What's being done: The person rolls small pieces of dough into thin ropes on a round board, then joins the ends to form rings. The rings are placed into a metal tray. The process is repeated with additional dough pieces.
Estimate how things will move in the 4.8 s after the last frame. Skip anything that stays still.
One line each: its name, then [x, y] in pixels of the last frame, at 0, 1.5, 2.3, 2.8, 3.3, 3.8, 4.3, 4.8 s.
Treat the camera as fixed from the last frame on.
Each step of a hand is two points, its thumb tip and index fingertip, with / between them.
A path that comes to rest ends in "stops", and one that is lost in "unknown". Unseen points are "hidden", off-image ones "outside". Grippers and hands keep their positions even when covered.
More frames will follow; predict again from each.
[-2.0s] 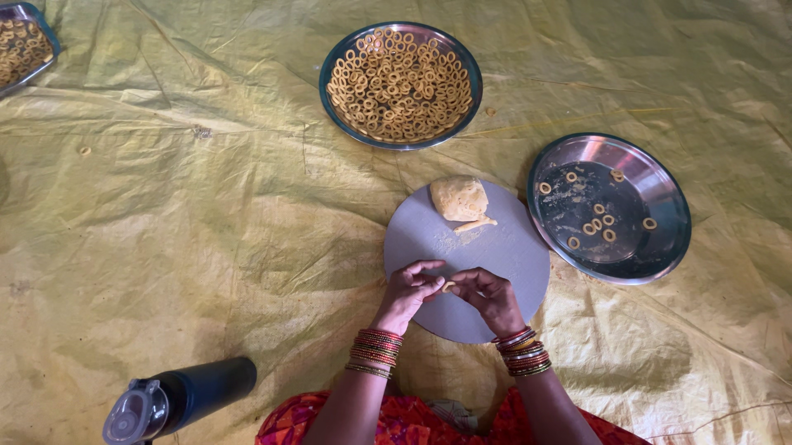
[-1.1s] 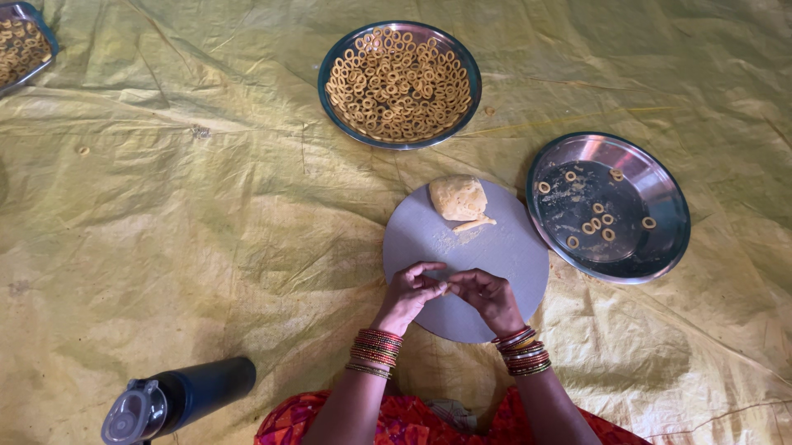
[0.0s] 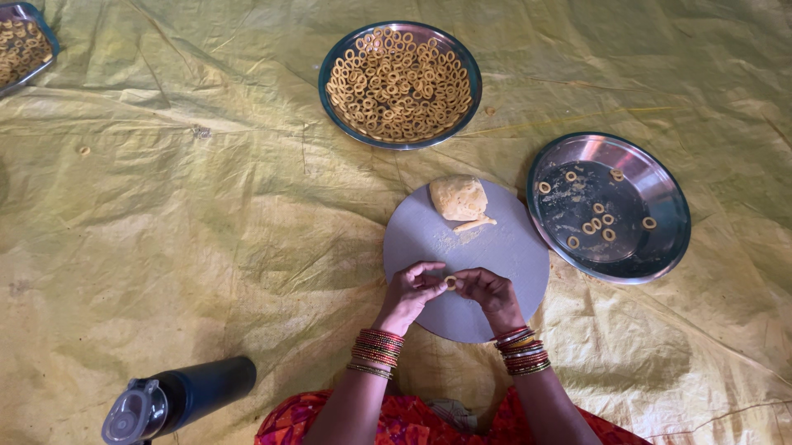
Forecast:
small dough ring: [450, 283] [620, 191] stops
dough rope: [474, 225] [474, 225] [458, 272] [454, 295] [455, 276] [451, 288] [446, 299] [443, 296]
left hand: [447, 285]/[445, 267] [428, 272]/[429, 265] [438, 270]/[436, 254] [425, 267]/[425, 252] [415, 257]/[404, 235] [416, 255]/[413, 239] stops
right hand: [464, 289]/[459, 276] [486, 266]/[502, 236] [482, 280]/[481, 268] [472, 307]/[473, 282] [430, 271]/[475, 246] [413, 307]/[449, 269] [402, 315]/[435, 272] [399, 312]/[433, 273]

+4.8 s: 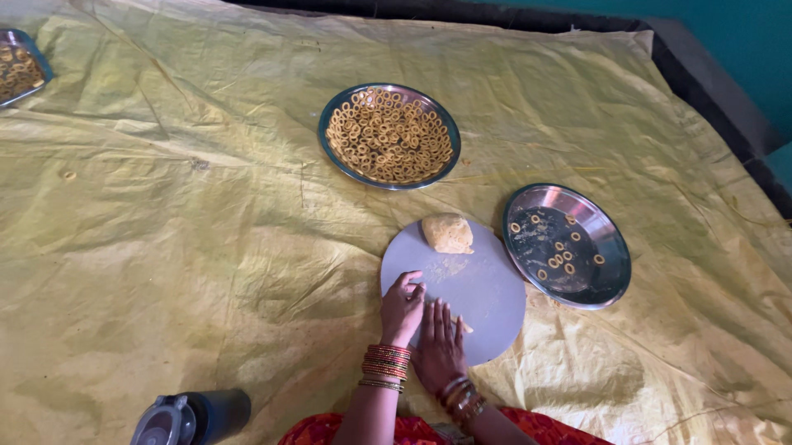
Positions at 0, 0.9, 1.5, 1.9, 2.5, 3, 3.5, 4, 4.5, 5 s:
dough rope: [455, 323] [450, 325] [463, 316] [458, 317] [453, 324] [466, 305] [468, 296] [466, 294] [467, 299] [464, 315]
left hand: [423, 282]/[417, 272] [407, 274]/[400, 261] [413, 274]/[405, 259] [414, 274]/[406, 261] [414, 277]/[408, 265] [414, 282]/[408, 270] [414, 280]/[411, 270] [416, 279]/[413, 271] [418, 281]/[417, 275] [421, 280]/[421, 277]
right hand: [403, 345]/[435, 306] [463, 333]/[469, 318] [416, 339]/[437, 297] [413, 336]/[433, 295] [409, 362]/[429, 314] [426, 311]/[465, 284] [431, 300]/[467, 269] [435, 291]/[469, 266] [444, 313]/[476, 282] [443, 350]/[477, 313]

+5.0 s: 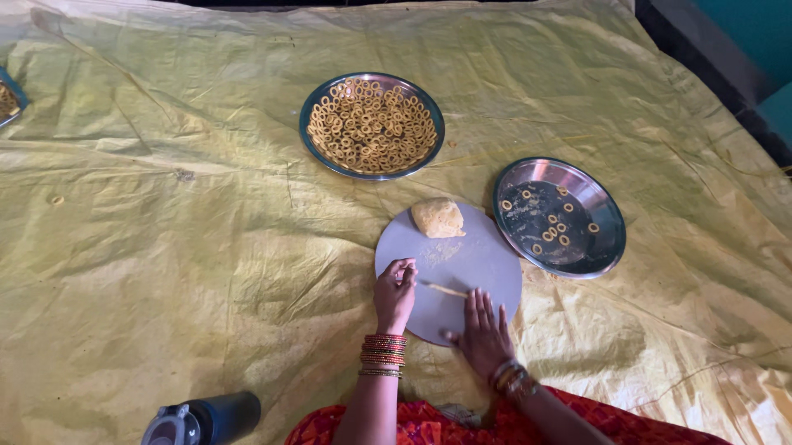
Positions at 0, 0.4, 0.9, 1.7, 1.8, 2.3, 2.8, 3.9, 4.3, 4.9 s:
dough rope: [459, 294] [471, 277] [476, 267] [474, 272] [470, 282] [476, 267] [473, 265] [464, 294] [468, 282] [468, 282]
left hand: [412, 265]/[412, 261] [411, 266]/[409, 261] [410, 267]/[407, 262] [418, 269]/[416, 265] [420, 270]/[418, 265] [419, 267]/[418, 263] [416, 267]/[415, 263] [395, 261]/[396, 257] [391, 265]/[385, 256] [395, 267]/[388, 257]
right hand: [442, 331]/[472, 291] [457, 292]/[492, 265] [465, 272]/[500, 245] [444, 290]/[478, 259] [442, 315]/[474, 279] [446, 282]/[481, 253] [439, 281]/[470, 249] [413, 337]/[438, 290] [409, 291]/[435, 256] [406, 304]/[432, 266]

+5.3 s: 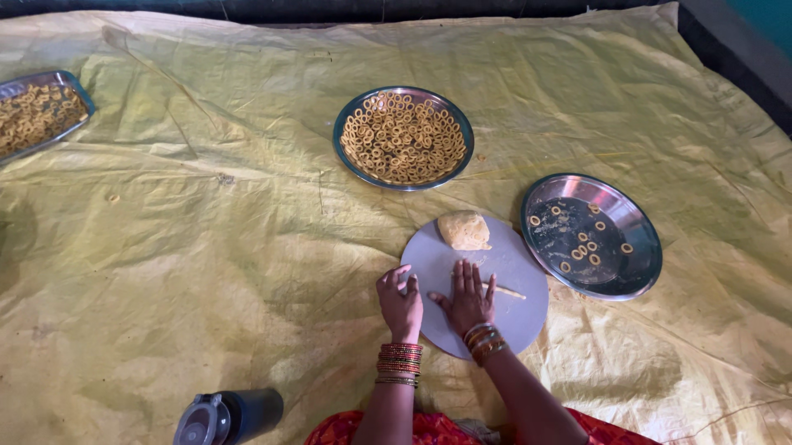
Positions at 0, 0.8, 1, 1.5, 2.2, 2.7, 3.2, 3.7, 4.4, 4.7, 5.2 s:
dough rope: [488, 286] [481, 305] [483, 297] [480, 306] [486, 300] [486, 308] [488, 304] [494, 304] [494, 284] stops
left hand: [414, 276]/[407, 266] [417, 274]/[414, 267] [418, 274]/[414, 268] [420, 274]/[414, 268] [417, 270]/[415, 267] [421, 272]/[417, 269] [422, 277]/[419, 274] [426, 275]/[422, 273] [447, 321]/[442, 294] [462, 334]/[457, 306] [471, 335]/[456, 308]
right hand: [431, 294]/[461, 262] [430, 331]/[465, 296] [439, 313]/[470, 284] [436, 329]/[469, 295] [446, 316]/[477, 283] [446, 327]/[475, 294] [456, 329]/[490, 300] [470, 337]/[507, 305] [480, 333]/[513, 307] [473, 328]/[479, 305] [490, 315]/[524, 296]

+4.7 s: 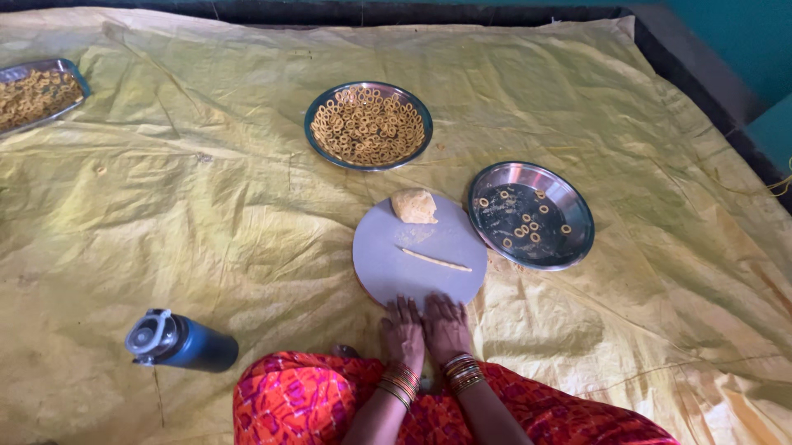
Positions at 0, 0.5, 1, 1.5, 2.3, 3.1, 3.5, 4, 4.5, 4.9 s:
dough rope: [436, 261] [436, 261] [426, 275] [430, 268] [425, 270] [418, 283] [423, 284] [419, 280] [420, 294] [416, 311]
left hand: [414, 321]/[407, 296] [413, 314]/[399, 291] [372, 289]/[363, 280] [372, 279]/[364, 268] [373, 282]/[368, 272] [379, 277]/[374, 268] [360, 271]/[358, 263] [353, 272]/[350, 262] [360, 275]/[358, 265] [358, 274]/[358, 265]
right hand: [423, 315]/[429, 293] [438, 301]/[469, 281] [432, 304]/[460, 268] [429, 286]/[455, 249] [415, 303]/[439, 266] [406, 314]/[427, 278] [394, 303]/[426, 272] [373, 292]/[400, 260] [373, 306]/[389, 269] [364, 351]/[396, 310]

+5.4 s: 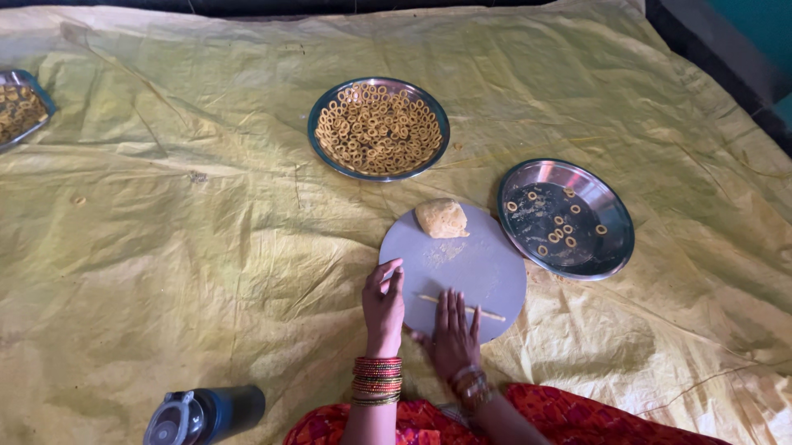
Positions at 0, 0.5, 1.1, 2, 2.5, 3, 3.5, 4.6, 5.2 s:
dough rope: [460, 308] [463, 280] [465, 270] [462, 274] [461, 281] [474, 271] [472, 281] stops
left hand: [400, 271]/[400, 262] [402, 271]/[402, 264] [407, 273]/[407, 267] [414, 274]/[416, 269] [410, 276]/[411, 271] [412, 280]/[412, 277] [414, 282]/[413, 277] [422, 280]/[421, 276] [420, 276]/[419, 270]
right hand: [413, 329]/[446, 290] [418, 286]/[448, 250] [429, 281]/[460, 250] [442, 310]/[468, 272] [452, 327]/[477, 285] [463, 291]/[493, 255] [473, 308]/[499, 271] [463, 319]/[490, 282] [460, 328]/[486, 286]

